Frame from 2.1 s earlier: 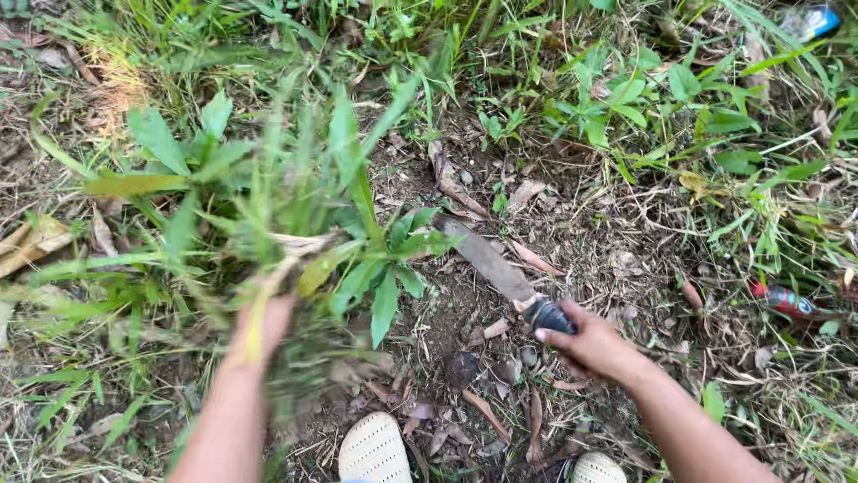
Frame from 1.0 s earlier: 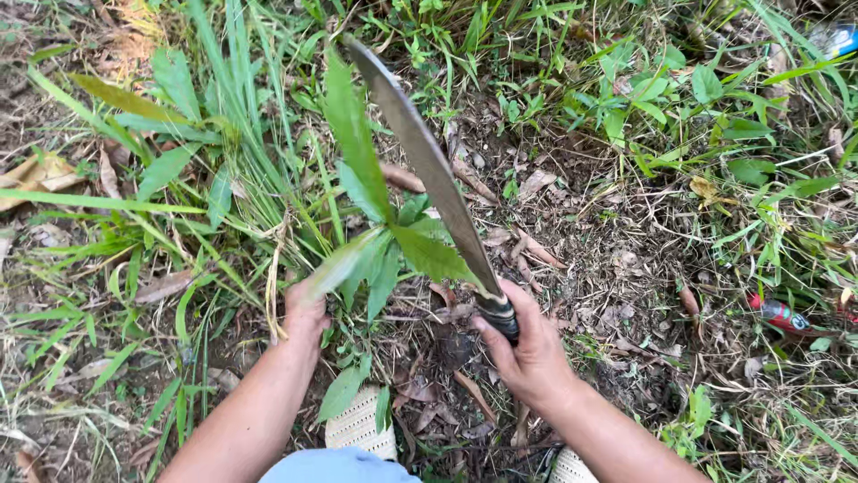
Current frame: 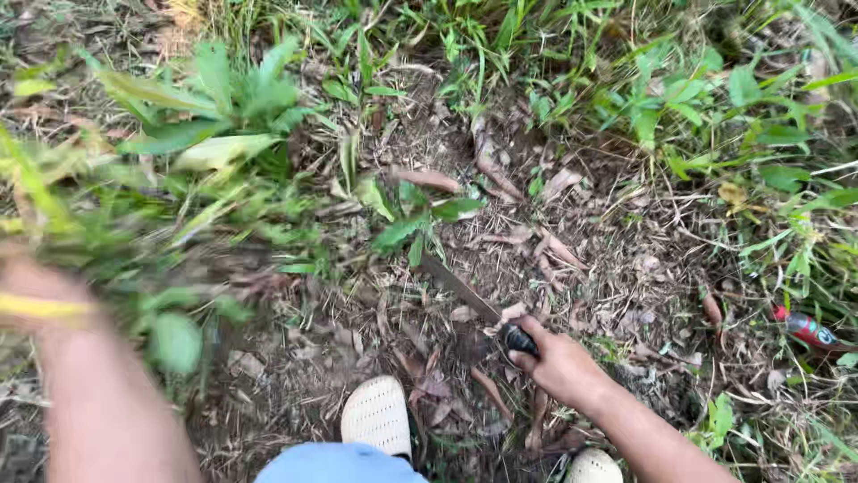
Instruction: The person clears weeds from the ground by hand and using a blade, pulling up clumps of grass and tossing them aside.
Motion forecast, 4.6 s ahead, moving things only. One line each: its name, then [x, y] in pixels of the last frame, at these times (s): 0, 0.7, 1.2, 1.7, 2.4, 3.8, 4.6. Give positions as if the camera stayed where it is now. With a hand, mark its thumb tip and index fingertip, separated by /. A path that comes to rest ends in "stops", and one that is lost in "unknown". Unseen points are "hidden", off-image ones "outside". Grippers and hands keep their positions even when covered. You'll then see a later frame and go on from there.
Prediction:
machete with black handle: [476, 302] [475, 310] [439, 308] [334, 338] [397, 304] [433, 277] [334, 267]
bunch of long grass with a yellow leaf: [94, 235] [354, 245] [270, 223] [256, 248] outside outside outside
left hand: [119, 221]/[97, 203] [318, 280]/[320, 266] [256, 280]/[237, 270] [231, 310]/[218, 292] [20, 479]/[13, 473] [313, 218]/[312, 178] [165, 377]/[145, 388]
right hand: [517, 361]/[519, 333] [518, 345]/[516, 333] [499, 350]/[487, 334] [364, 378]/[374, 351] [441, 357]/[438, 328] [477, 322]/[475, 299] [387, 295]/[387, 288]

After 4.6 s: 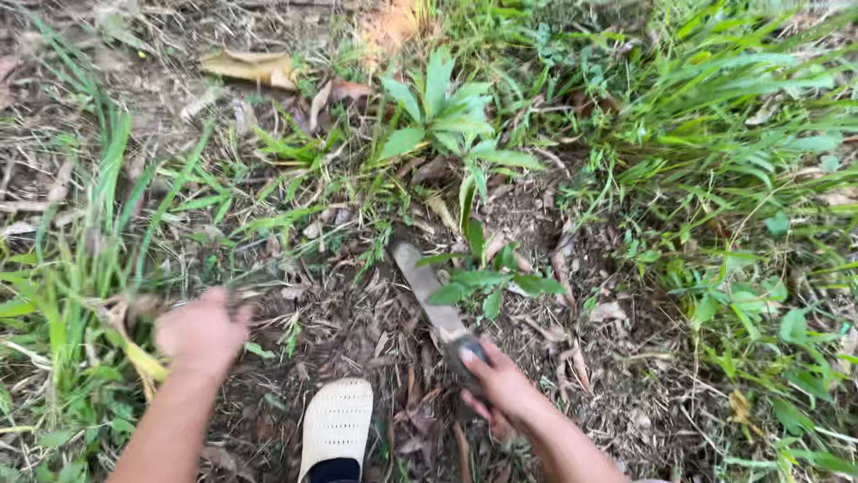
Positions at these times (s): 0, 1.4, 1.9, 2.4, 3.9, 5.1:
machete with black handle: [436, 306] [451, 311] [449, 318] [428, 301] [374, 322] [309, 323]
left hand: [250, 306]/[227, 303] [351, 240]/[348, 231] [376, 241]/[373, 240] [266, 244]/[258, 227] [198, 226]/[203, 186] [217, 222]/[227, 194]
right hand: [468, 360]/[466, 352] [465, 378]/[466, 368] [463, 379]/[463, 372] [448, 361]/[444, 354] [409, 394]/[408, 377] [358, 366]/[357, 349]

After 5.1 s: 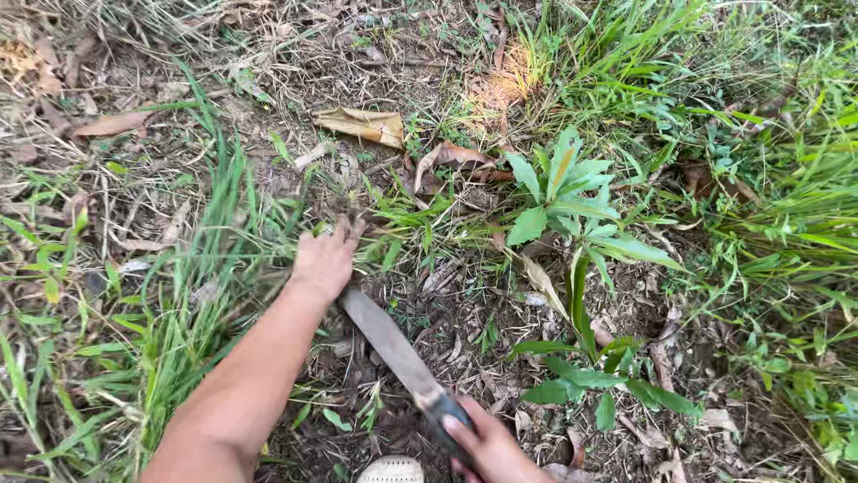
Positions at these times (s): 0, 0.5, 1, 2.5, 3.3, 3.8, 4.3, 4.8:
machete with black handle: [402, 362] [383, 337] [378, 308] [426, 300] [454, 317] [461, 324] [469, 338] [510, 351]
left hand: [340, 252]/[352, 228] [295, 280]/[292, 266] [287, 235]/[298, 211] [364, 209]/[364, 210] [400, 236]/[409, 219] [332, 240]/[332, 229] [385, 233]/[401, 190] [319, 261]/[321, 221]
right hand: [445, 417]/[442, 399] [425, 400]/[424, 387] [407, 366]/[417, 347] [453, 358]/[452, 349] [473, 361]/[470, 360] [495, 383]/[489, 377] [489, 395]/[487, 384] [556, 425]/[564, 402]

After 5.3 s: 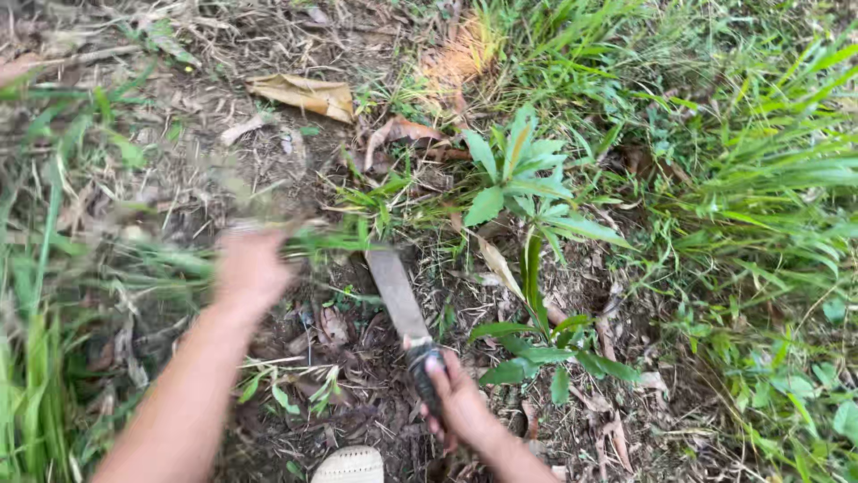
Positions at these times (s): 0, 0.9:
machete with black handle: [405, 315] [494, 401]
small tuft of green grass: [379, 201] [448, 200]
left hand: [279, 264]/[282, 234] [457, 222]/[454, 209]
right hand: [433, 368]/[428, 362] outside/[515, 470]

